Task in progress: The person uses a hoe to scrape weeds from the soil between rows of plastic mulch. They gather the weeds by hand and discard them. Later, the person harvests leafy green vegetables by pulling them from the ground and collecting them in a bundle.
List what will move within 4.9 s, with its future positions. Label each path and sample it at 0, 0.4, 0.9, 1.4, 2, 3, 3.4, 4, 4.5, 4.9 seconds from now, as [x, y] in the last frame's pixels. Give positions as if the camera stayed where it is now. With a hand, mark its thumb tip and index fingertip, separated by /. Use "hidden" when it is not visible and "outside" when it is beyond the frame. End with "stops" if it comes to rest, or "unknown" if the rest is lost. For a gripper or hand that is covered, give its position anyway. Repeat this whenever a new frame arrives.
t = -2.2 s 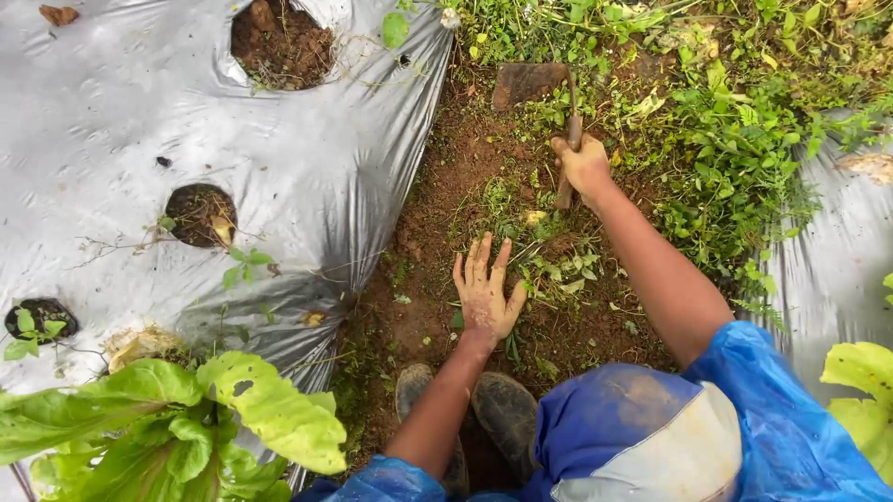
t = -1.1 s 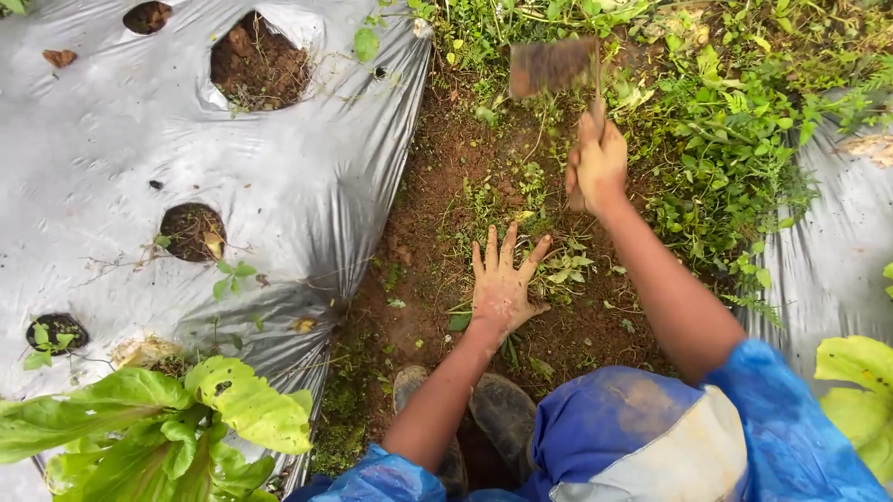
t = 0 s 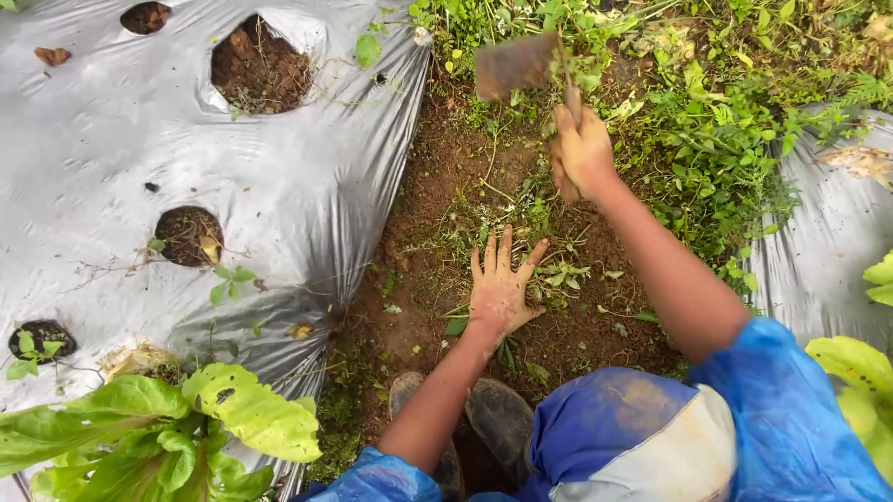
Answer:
short hand hoe with wooden handle: [572, 98] [539, 122] [553, 159] [531, 130] [558, 149] [578, 138] [570, 167] [616, 121] [585, 191] [597, 166]
left hand: [544, 311]/[543, 240] [543, 313]/[545, 240] [544, 310]/[525, 220] [543, 304]/[520, 211] [542, 305]/[524, 208] [542, 307]/[529, 217] [546, 309]/[533, 220] [546, 310]/[533, 226] stops
right hand: [561, 110]/[553, 125] [526, 133]/[534, 148] [549, 180]/[551, 192] [520, 148]/[527, 154] [549, 170]/[549, 184] [567, 154]/[564, 163] [560, 181]/[563, 190] [597, 129]/[593, 137] [568, 209]/[572, 212] [582, 177]/[578, 186]

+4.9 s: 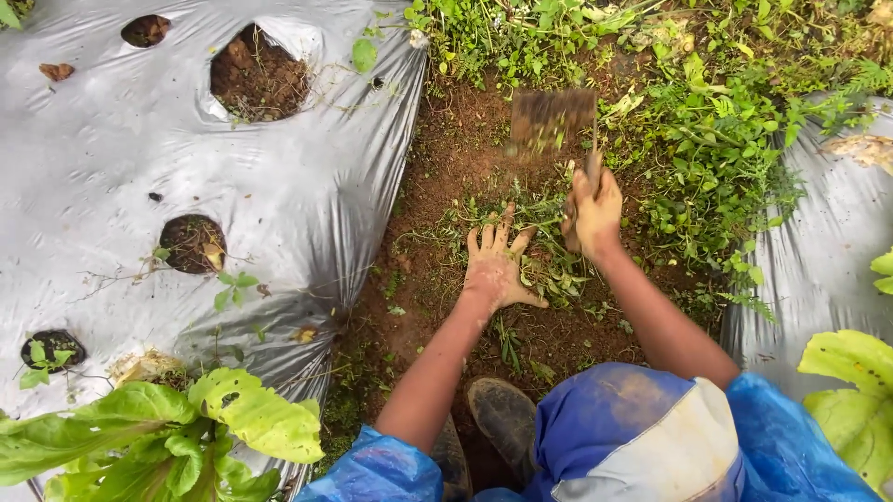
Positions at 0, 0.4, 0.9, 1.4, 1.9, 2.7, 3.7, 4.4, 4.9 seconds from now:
short hand hoe with wooden handle: [594, 160] [593, 121] [562, 230] [618, 112] [603, 104] [622, 161] [664, 146] [620, 214] [674, 132]
right hand: [580, 172]/[577, 180] [593, 134]/[573, 156] [556, 246]/[543, 278] [618, 113]/[588, 138] [604, 104]/[577, 136] [629, 168]/[605, 206] [663, 151]/[625, 179] [611, 226]/[589, 244] [670, 140]/[631, 168]

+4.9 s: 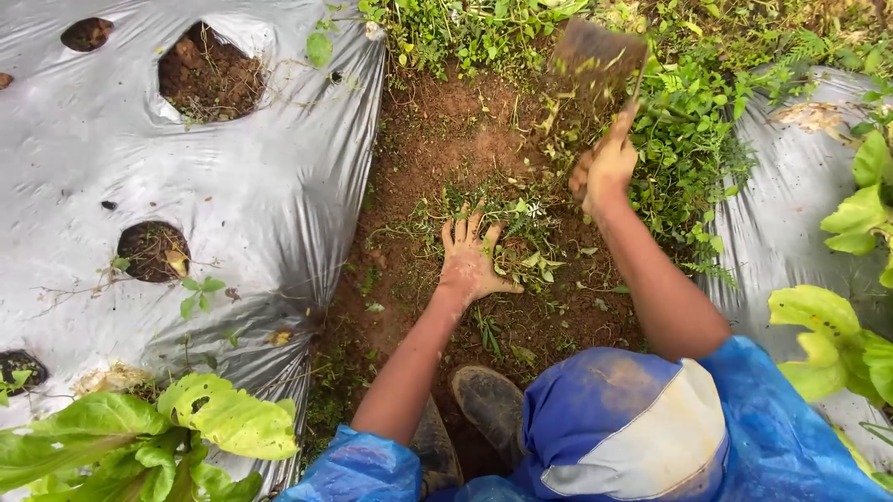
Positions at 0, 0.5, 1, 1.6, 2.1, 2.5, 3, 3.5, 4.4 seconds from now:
short hand hoe with wooden handle: [631, 107] [570, 204] [626, 152] [622, 163] [583, 215] [558, 246] [549, 227] [551, 228] [560, 188]
left hand: [524, 291]/[499, 224] [525, 292]/[499, 224] [524, 290]/[498, 223] [522, 293]/[491, 224] [502, 311]/[471, 219] [496, 320]/[479, 234] [481, 298]/[482, 202] [558, 245]/[530, 183] [470, 166]/[404, 151]
right hand: [628, 116]/[593, 146] [566, 217]/[552, 242] [613, 161]/[594, 177] [617, 169]/[585, 193] [572, 227]/[552, 246] [547, 255]/[528, 279] [544, 237]/[538, 260] [549, 240]/[537, 261] [565, 193]/[549, 229]

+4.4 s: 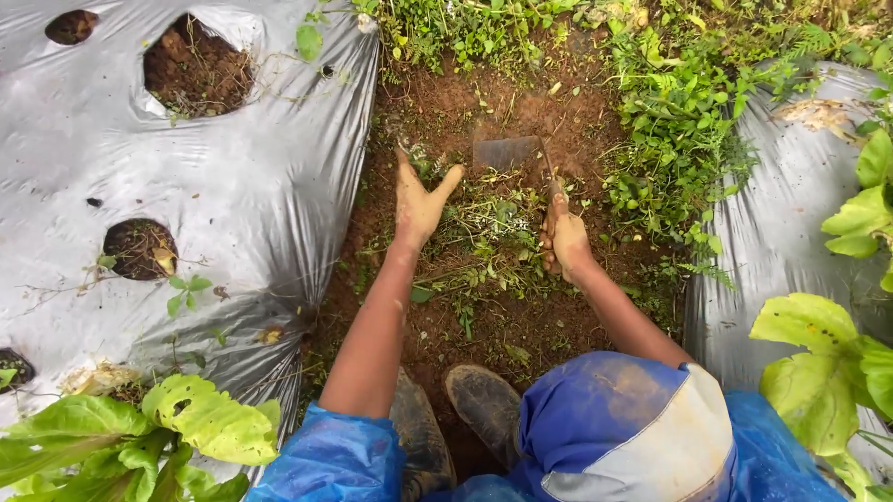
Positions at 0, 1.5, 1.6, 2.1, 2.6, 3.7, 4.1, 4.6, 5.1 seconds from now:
short hand hoe with wooden handle: [555, 188] [556, 218] [555, 213] [539, 264] [547, 279] [321, 96] hidden hidden hidden
bunch of scraped weeds: [491, 226] [496, 234] [495, 230] [499, 259] [507, 277] [273, 92] hidden hidden hidden
left hand: [462, 167]/[397, 151] [470, 324]/[497, 228] [471, 316]/[497, 226] [470, 313]/[494, 236] [475, 312]/[497, 257] [177, 215]/[182, 4] unknown
right hand: [561, 193]/[544, 230] [557, 224]/[558, 228] [548, 225]/[573, 200] [519, 291]/[543, 248] [530, 298]/[545, 266] [242, 154]/[348, 37] unknown

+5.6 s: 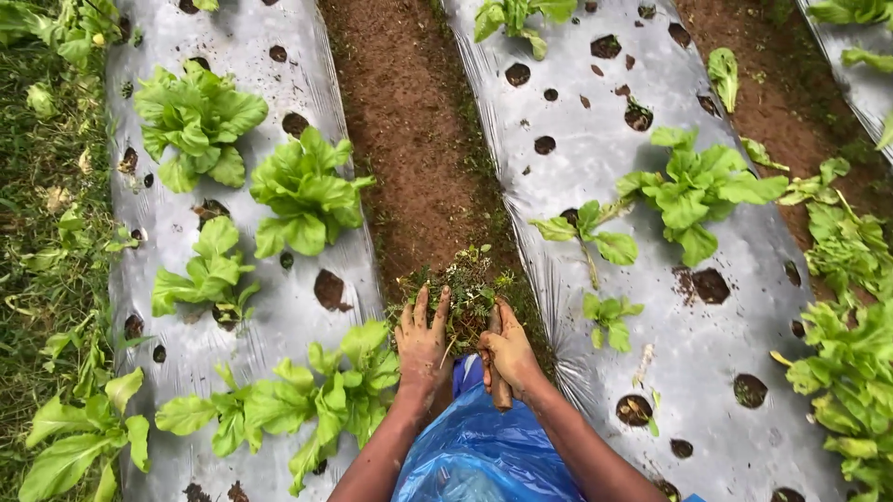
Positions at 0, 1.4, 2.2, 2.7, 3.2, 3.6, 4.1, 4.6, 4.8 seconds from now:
short hand hoe with wooden handle: [495, 318] outside outside outside outside outside outside outside outside
bunch of scraped weeds: [460, 296] outside outside outside outside outside outside outside outside
left hand: [435, 348]/[447, 290] outside outside outside outside outside outside outside outside
right hand: [480, 342]/[494, 304] outside outside outside outside outside outside outside outside

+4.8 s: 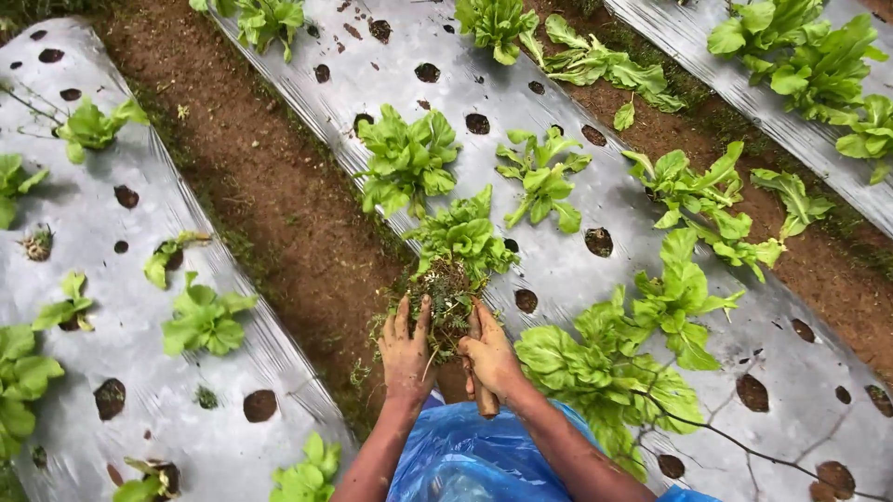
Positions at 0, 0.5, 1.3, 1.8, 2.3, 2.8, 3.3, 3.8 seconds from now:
short hand hoe with wooden handle: [473, 321] [378, 153] outside outside outside outside outside outside
bunch of scraped weeds: [440, 304] [356, 144] outside outside outside outside outside outside
left hand: [426, 359]/[426, 298] [355, 210]/[343, 139] [220, 34]/outside outside outside outside outside outside
right hand: [462, 349]/[468, 300] [362, 166]/[386, 138] outside outside outside outside outside outside

